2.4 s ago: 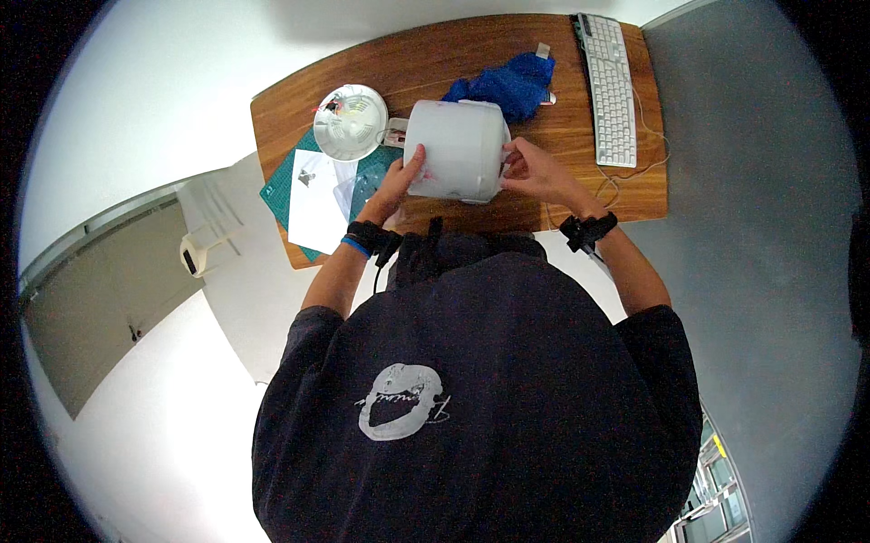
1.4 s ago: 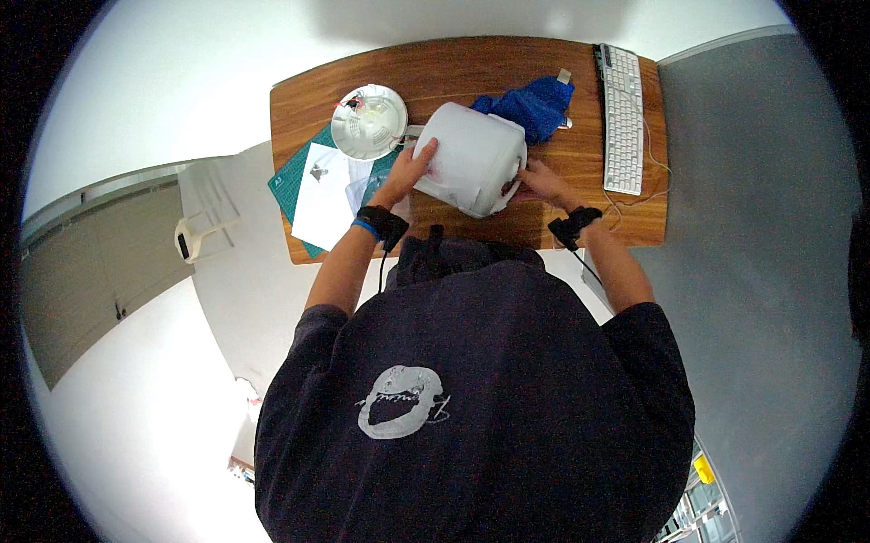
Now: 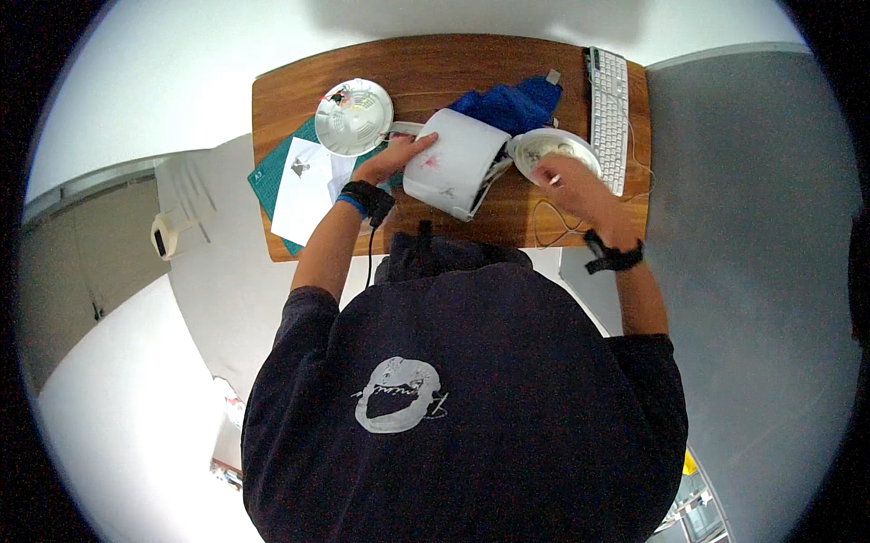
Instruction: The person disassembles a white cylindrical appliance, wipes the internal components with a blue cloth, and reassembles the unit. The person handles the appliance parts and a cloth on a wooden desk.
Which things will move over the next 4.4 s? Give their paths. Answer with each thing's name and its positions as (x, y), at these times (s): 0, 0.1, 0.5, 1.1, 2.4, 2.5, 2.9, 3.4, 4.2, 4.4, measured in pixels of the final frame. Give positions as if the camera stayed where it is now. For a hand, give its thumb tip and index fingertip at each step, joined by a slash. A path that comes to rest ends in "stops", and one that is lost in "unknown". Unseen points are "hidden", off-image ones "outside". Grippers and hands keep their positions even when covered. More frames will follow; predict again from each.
white cylindrical cooker body: (455, 163) (460, 161) (460, 159) (459, 166) (451, 194) stops
round metal heating plate: hidden hidden hidden (585, 164) (392, 160) (393, 155) (400, 132) (328, 99) (313, 131) (313, 130)
blue cloth: (514, 105) (514, 105) (514, 105) (514, 105) (486, 102) (491, 106) (492, 69) (407, 140) (509, 100) (629, 44)
left hand: (434, 135)/(432, 146) (446, 135)/(442, 150) (444, 125)/(443, 141) (429, 129)/(411, 133) (376, 148)/(355, 115) (382, 145)/(359, 109) (396, 125)/(366, 82) (361, 141)/(297, 89) (289, 132)/(234, 99) (282, 136)/(230, 108)
right hand: (533, 180)/(538, 171) (510, 196)/(504, 173) (497, 164)/(486, 146) (590, 161)/(601, 158) (495, 111)/(500, 92) (503, 108)/(510, 91) (537, 75)/(542, 47) (467, 187)/(450, 123) (564, 118)/(612, 65) (614, 105)/(665, 74)

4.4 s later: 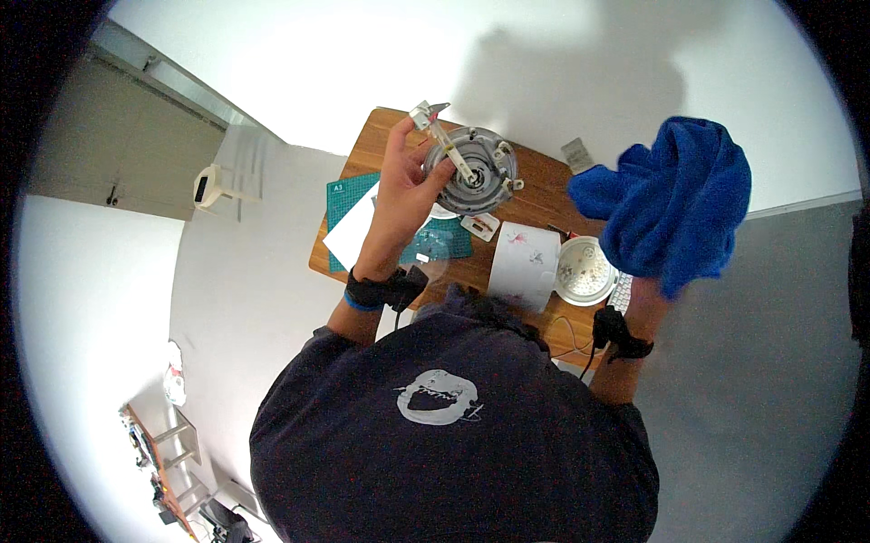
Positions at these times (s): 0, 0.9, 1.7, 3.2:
round metal heating plate: (473, 171) (510, 203) (495, 202) (513, 205)
blue cloth: (673, 201) (563, 215) (534, 218) (549, 219)
left hand: (453, 161)/(423, 117) (491, 197)/(485, 124) (502, 229)/(493, 150) (509, 236)/(507, 174)
right hand: (652, 239)/(689, 225) (540, 259)/(574, 218) (521, 270)/(539, 202) (541, 226)/(549, 194)

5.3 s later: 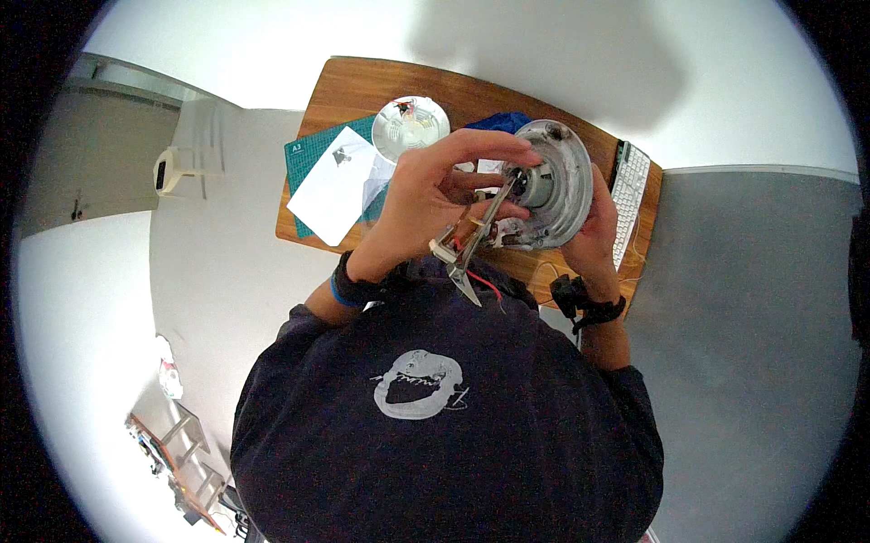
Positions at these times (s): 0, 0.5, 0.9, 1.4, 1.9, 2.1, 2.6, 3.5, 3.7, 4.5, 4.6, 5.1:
round metal heating plate: (544, 185) (549, 184) (550, 188) (547, 189) (532, 185) (523, 178) (486, 158) (481, 157) (486, 163) (523, 162) (526, 161) (495, 152)
left hand: (517, 220)/(520, 144) (521, 200)/(515, 171) (515, 186)/(505, 163) (511, 191)/(505, 168) (494, 189)/(499, 159) (488, 192)/(490, 150) (466, 173)/(460, 130) (444, 161)/(453, 128) (445, 163)/(462, 137) (479, 184)/(493, 137) (467, 202)/(493, 141) (427, 160)/(438, 111)
right hand: (535, 205)/(551, 160) (535, 209)/(553, 166) (532, 210)/(559, 160) (529, 214)/(558, 162) (527, 196)/(542, 161) (523, 190)/(535, 160) (497, 183)/(520, 150) (486, 189)/(512, 149) (487, 194)/(507, 151) (535, 164)/(535, 143) (533, 161)/(532, 138) (507, 146)/(483, 140)

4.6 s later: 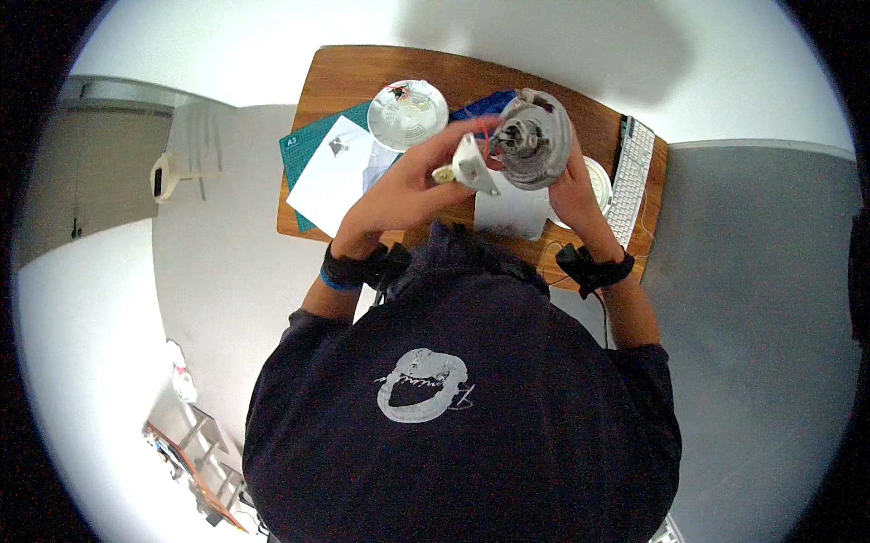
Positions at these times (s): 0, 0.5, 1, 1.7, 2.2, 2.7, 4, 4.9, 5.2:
round metal heating plate: (530, 140) (497, 132) (486, 131) (462, 102) (465, 112) (460, 123) (463, 137) (482, 139) (474, 145)
blue cloth: (485, 109) (485, 109) (485, 109) (519, 106) (709, 74) (694, 187) (793, 326) (789, 242) hidden
left hand: (471, 186)/(494, 120) (425, 144)/(434, 93) (468, 128)/(465, 110) (449, 106)/(450, 87) (460, 122)/(456, 92) (445, 131)/(446, 102) (443, 104)/(491, 121) (451, 141)/(490, 102) (472, 152)/(486, 101)
right hand: (538, 140)/(535, 116) (508, 125)/(483, 120) (494, 122)/(481, 128) (534, 145)/(529, 120) (517, 135)/(528, 94) (549, 141)/(577, 106) (521, 164)/(516, 120) (598, 126)/(669, 105) (553, 167)/(565, 112)

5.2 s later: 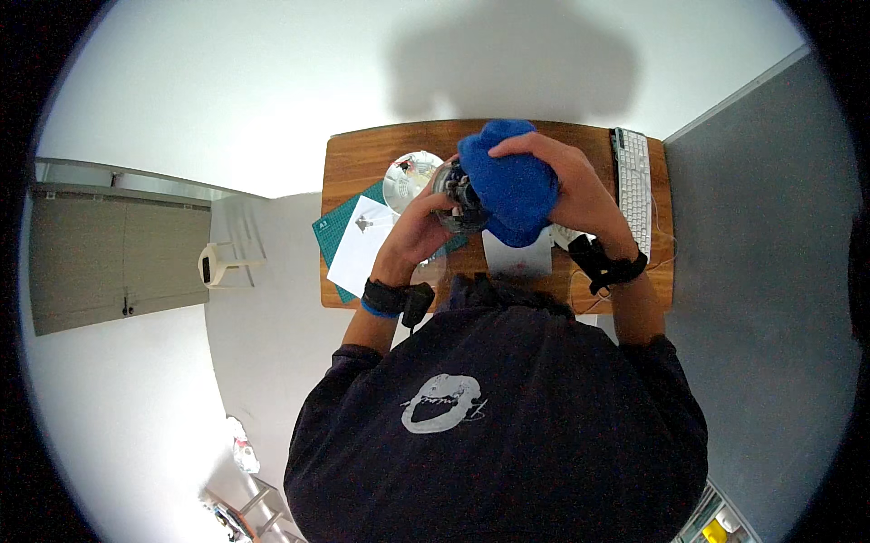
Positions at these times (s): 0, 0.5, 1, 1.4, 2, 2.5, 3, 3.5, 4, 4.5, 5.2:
round metal heating plate: (457, 197) (438, 192) (435, 163) (441, 167) (448, 169) (447, 172) (448, 184) (447, 181) (441, 163) (436, 171) (437, 173)
blue cloth: (510, 182) (562, 145) (477, 217) (478, 218) (483, 221) (488, 196) (482, 204) (486, 199) (476, 220) (487, 212) (487, 202)
left hand: (453, 203)/(460, 157) (430, 194)/(431, 161) (431, 166)/(420, 131) (439, 170)/(425, 132) (444, 175)/(431, 135) (449, 184)/(451, 150) (452, 193)/(456, 159) (445, 190)/(454, 155) (418, 156)/(442, 145) (408, 160)/(435, 149) (426, 167)/(436, 150)
right hand: (517, 196)/(502, 146) (616, 129)/(606, 107) (481, 235)/(465, 191) (478, 238)/(469, 191) (493, 238)/(482, 191) (492, 214)/(475, 154) (483, 219)/(468, 161) (490, 211)/(483, 155) (478, 238)/(460, 178) (486, 222)/(482, 166) (496, 228)/(481, 188)

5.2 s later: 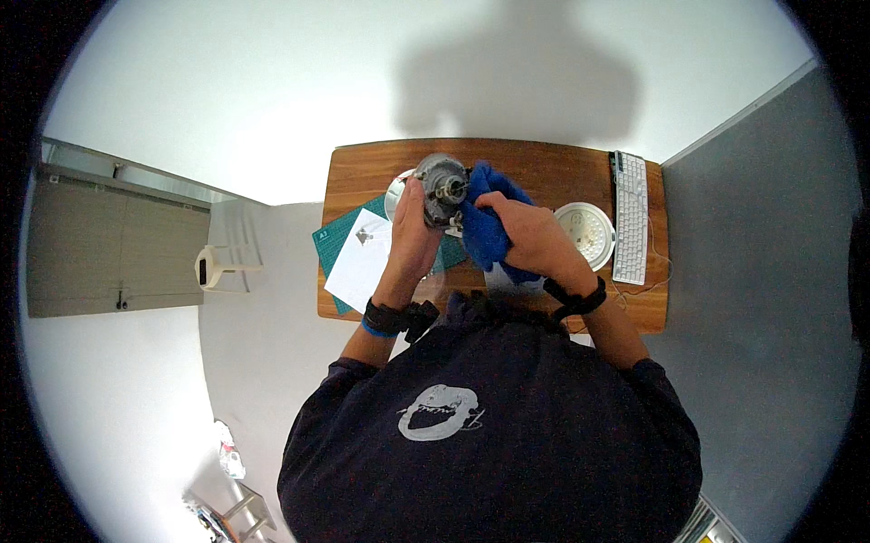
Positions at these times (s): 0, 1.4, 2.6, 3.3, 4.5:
round metal heating plate: (442, 190) (450, 201) (439, 186) (453, 174) (476, 186)
blue cloth: (489, 220) (495, 226) (512, 210) (493, 230) (520, 196)
left hand: (432, 183)/(442, 168) (427, 183)/(453, 178) (407, 176)/(439, 164) (453, 191)/(433, 159) (462, 176)/(472, 159)
right hand: (496, 246)/(484, 206) (506, 210)/(495, 177) (534, 204)/(526, 182) (491, 228)/(484, 192) (520, 196)/(522, 154)

